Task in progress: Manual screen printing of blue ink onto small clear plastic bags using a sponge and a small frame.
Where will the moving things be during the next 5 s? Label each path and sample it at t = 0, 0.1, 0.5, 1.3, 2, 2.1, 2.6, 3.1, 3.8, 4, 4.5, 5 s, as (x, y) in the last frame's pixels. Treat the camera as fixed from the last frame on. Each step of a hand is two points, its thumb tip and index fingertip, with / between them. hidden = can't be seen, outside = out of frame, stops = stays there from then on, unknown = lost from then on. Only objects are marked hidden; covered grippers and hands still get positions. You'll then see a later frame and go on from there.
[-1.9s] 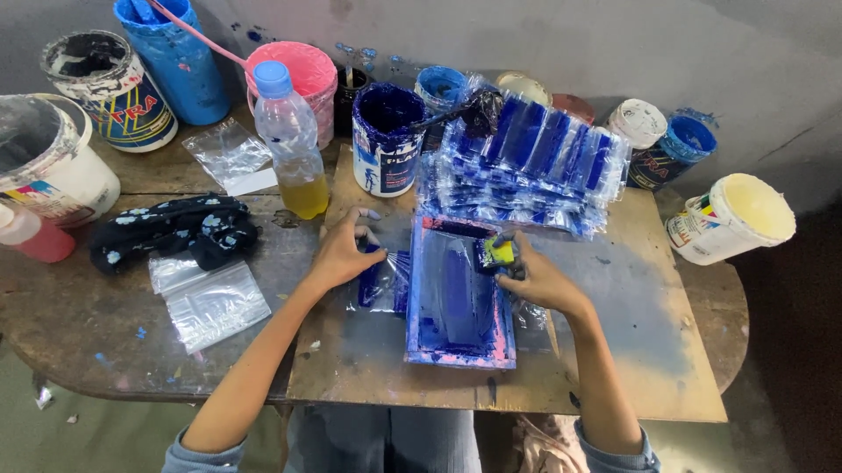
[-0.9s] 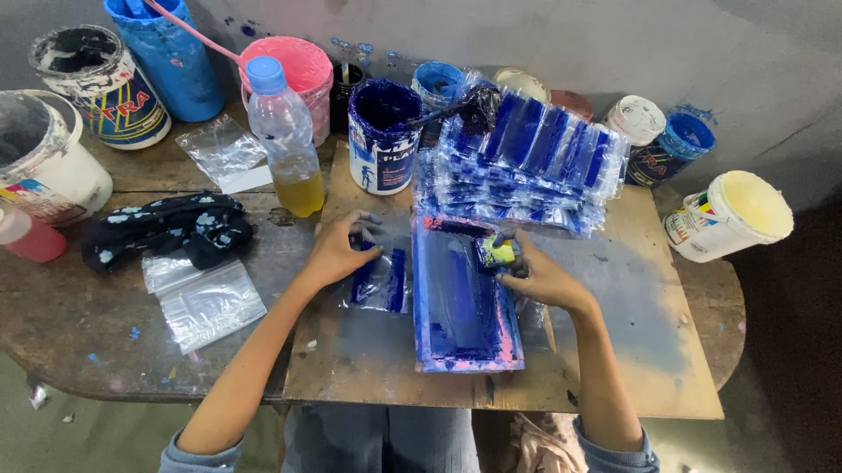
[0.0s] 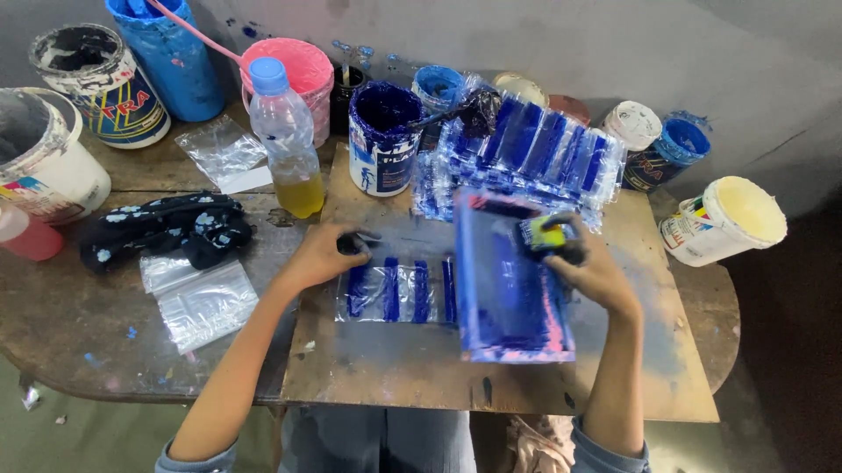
small blue screen printing frame: (512, 277) (492, 287) (479, 292) (549, 243) (475, 296) (476, 298) (471, 299) stops
yellow ink-stained sponge: (543, 235) (524, 239) (512, 243) (600, 218) (510, 248) (510, 249) (504, 253) (502, 253) (490, 244) (480, 237) (468, 248) (465, 288)
clear plastic strip with blue stripes: (428, 290) (419, 289) (411, 288) (404, 300) stops
left hand: (373, 254)/(368, 235) (378, 257)/(367, 227) (368, 256)/(372, 246) (490, 359)/(496, 315) (430, 247)/(414, 230) (438, 259)/(413, 229) (437, 264)/(412, 241) (433, 269)/(411, 243) (435, 270)/(426, 229) (435, 269)/(426, 230) (427, 261)/(424, 229) (425, 264)/(424, 232)
right hand: (543, 267)/(546, 229) (525, 272)/(526, 233) (512, 272)/(509, 235) (596, 241)/(601, 212) (512, 275)/(509, 237) (504, 275)/(508, 231) (499, 279)/(517, 236) (498, 281)/(513, 236) (497, 243)/(506, 222) (486, 238)/(486, 228) (480, 249)/(475, 247) (483, 297)/(472, 292)

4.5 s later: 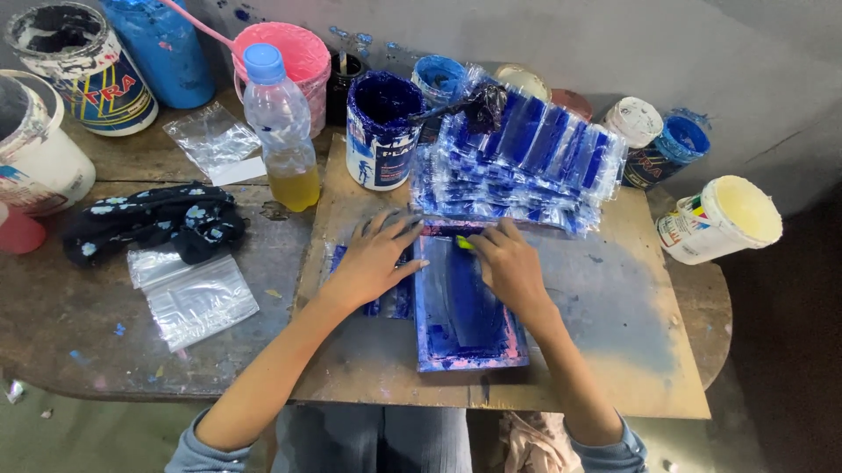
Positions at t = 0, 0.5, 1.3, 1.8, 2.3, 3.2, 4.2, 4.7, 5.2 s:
small blue screen printing frame: (470, 296) (464, 296) (466, 298) (467, 298) (467, 296) (469, 296) (474, 293) (538, 265) (504, 287)
yellow ink-stained sponge: (464, 244) (461, 286) (479, 321) (495, 248) (493, 249) (496, 251) (503, 250) (570, 228) (532, 239)
left hand: (423, 258)/(421, 225) (422, 260)/(421, 228) (423, 265)/(418, 234) (372, 219)/(372, 210) (397, 253)/(390, 248) (400, 251)/(380, 258) (397, 257)/(378, 256) (392, 260)/(356, 260) (400, 242)/(377, 217)
right hand: (478, 246)/(472, 244) (479, 295)/(469, 290) (488, 325)/(480, 315) (502, 245)/(499, 227) (494, 259)/(497, 223) (502, 273)/(495, 230) (508, 274)/(510, 221) (552, 264)/(573, 212) (523, 270)/(533, 217)

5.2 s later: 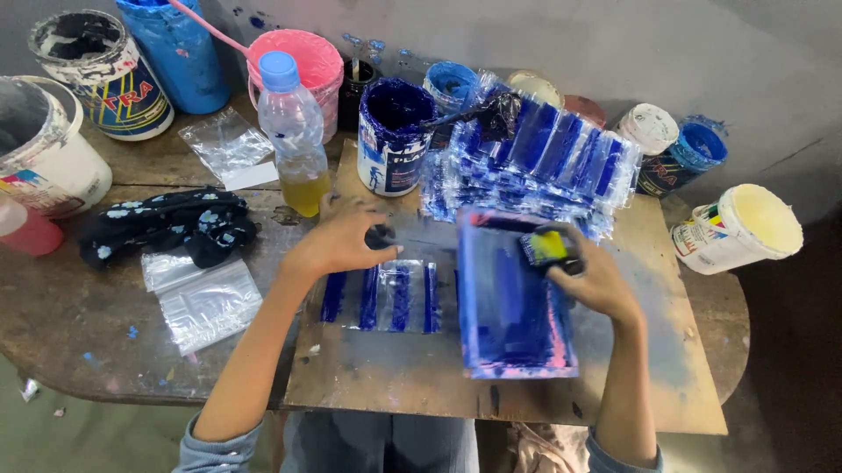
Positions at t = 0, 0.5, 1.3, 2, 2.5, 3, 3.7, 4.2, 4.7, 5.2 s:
small blue screen printing frame: (516, 296) (495, 304) (496, 305) (498, 305) (495, 305) stops
yellow ink-stained sponge: (545, 247) (523, 254) (518, 252) (485, 249) (483, 277) (491, 338) (494, 250) (500, 316) (493, 270) (479, 271)
clear plastic strip with blue stripes: (408, 296) (410, 315) stops
left hand: (412, 249)/(388, 224) (428, 266)/(434, 247) (442, 289)/(444, 252) (448, 299)/(442, 252) stops
right hand: (535, 278)/(545, 225) (527, 278)/(520, 235) (519, 255)/(523, 232) (490, 252)/(489, 246) (498, 284)/(488, 283) (508, 354)/(497, 333) (504, 252)/(500, 252) (512, 332)/(505, 325) (506, 276)/(501, 270) (492, 273)/(483, 273)

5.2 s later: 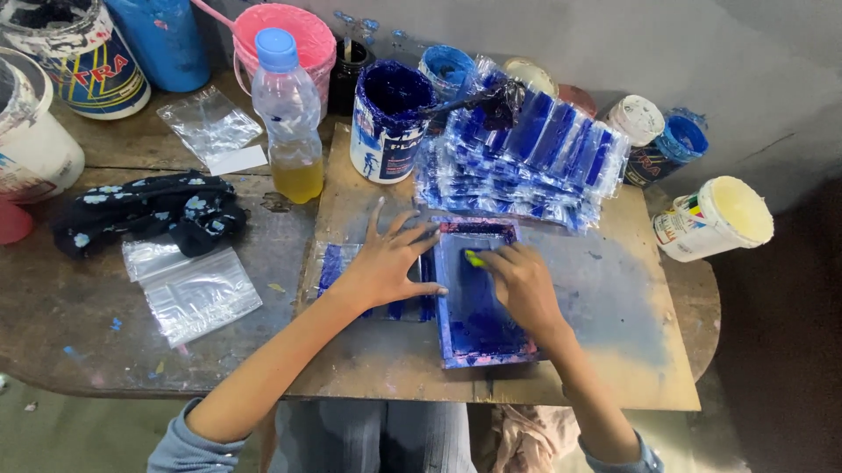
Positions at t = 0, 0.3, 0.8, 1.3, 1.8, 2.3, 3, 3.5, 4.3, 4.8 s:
small blue screen printing frame: (485, 292) (484, 294) (489, 294) (489, 294) (488, 293) (485, 292) (487, 293) (492, 294) (544, 285) (622, 307)
yellow ink-stained sponge: (474, 259) (483, 310) (530, 284) (518, 253) (519, 255) (516, 254) (519, 256) (523, 256) (579, 258) (666, 289)
clear plastic strip with blue stripes: (408, 307) (408, 307) (408, 307) (408, 307) (408, 307) (408, 307) (408, 299) (415, 297) (412, 291) (420, 291)
left hand: (446, 292)/(437, 238) (443, 292)/(436, 240) (441, 272)/(439, 232) (349, 221)/(331, 238) (359, 229)/(326, 249) (364, 239)/(333, 253) (355, 262)/(354, 216) (354, 265)/(354, 218) (352, 263)/(351, 221) (359, 256)/(361, 248)
right hand: (486, 261)/(478, 261) (501, 319)/(489, 314) (534, 289)/(532, 275) (517, 247)/(526, 232) (533, 241)/(528, 228) (529, 254)/(534, 229) (519, 281)/(522, 226) (521, 280)/(521, 227) (569, 286)/(581, 232) (655, 304)/(674, 256)

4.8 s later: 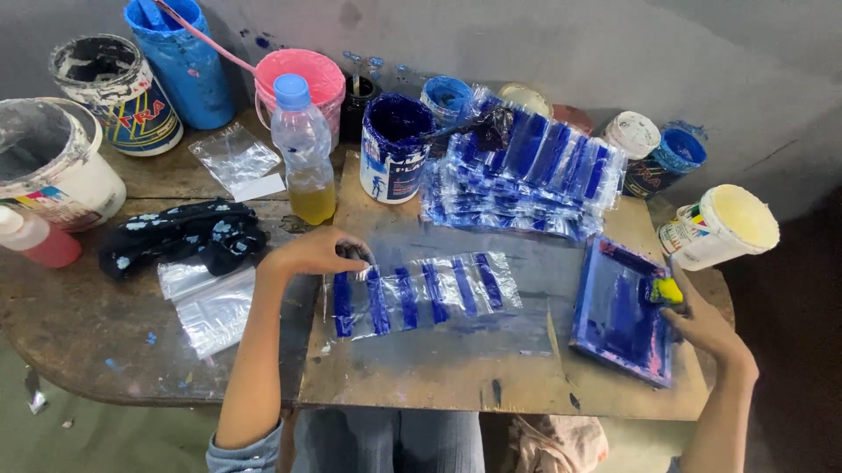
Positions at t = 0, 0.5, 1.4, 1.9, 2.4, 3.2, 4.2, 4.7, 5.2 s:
small blue screen printing frame: (626, 311) (621, 306) (621, 306) (621, 306) (621, 306) (621, 306) (629, 298) (644, 273) (653, 268)
yellow ink-stained sponge: (666, 290) (666, 287) (666, 287) (666, 287) (666, 287) (666, 287) (673, 279) (674, 245) (678, 241)
clear plastic strip with blue stripes: (421, 293) (421, 297) (420, 293) (441, 282) (540, 220) (552, 150) stops
left hand: (368, 267)/(370, 260) (362, 260)/(362, 253) (331, 279)/(344, 247) (358, 270)/(364, 240) (448, 212)/(466, 203) (484, 89)/(487, 75) (453, 224)/(474, 197) (320, 230)/(332, 211) (192, 229)/(183, 209)
right hand: (658, 306)/(674, 259) (570, 279)/(561, 254) (513, 268)/(506, 258) (524, 262)/(522, 253) (644, 220)/(658, 204) (638, 163)/(646, 148) (625, 360)/(657, 312) (660, 338)/(693, 289) (568, 311)/(584, 272)

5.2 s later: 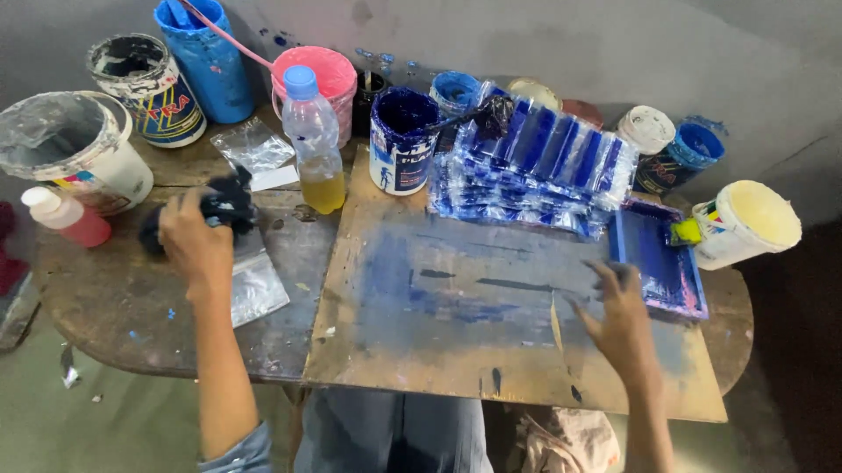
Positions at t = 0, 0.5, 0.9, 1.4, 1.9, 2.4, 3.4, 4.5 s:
black cloth with light blue pattern: (210, 214) (469, 299) (444, 311) (342, 269) (580, 262) (342, 333) (409, 385) (419, 251)
stack of clear plastic bags: (253, 281) (253, 281) (253, 281) (253, 281) (253, 281) (253, 281) (237, 266) (269, 286)
left hand: (209, 209)/(202, 190) (456, 308)/(464, 296) (337, 173)/(278, 136) (338, 176)/(300, 143) (338, 177)/(301, 144) (339, 180)/(303, 146) (285, 292)/(267, 270) (297, 313)/(281, 287)
right hand: (569, 300)/(586, 261) (487, 324)/(483, 264) (442, 362)/(436, 295) (349, 278)/(332, 252) (578, 277)/(582, 255) (337, 374)/(331, 323) (400, 413)/(374, 389) (413, 260)/(385, 230)

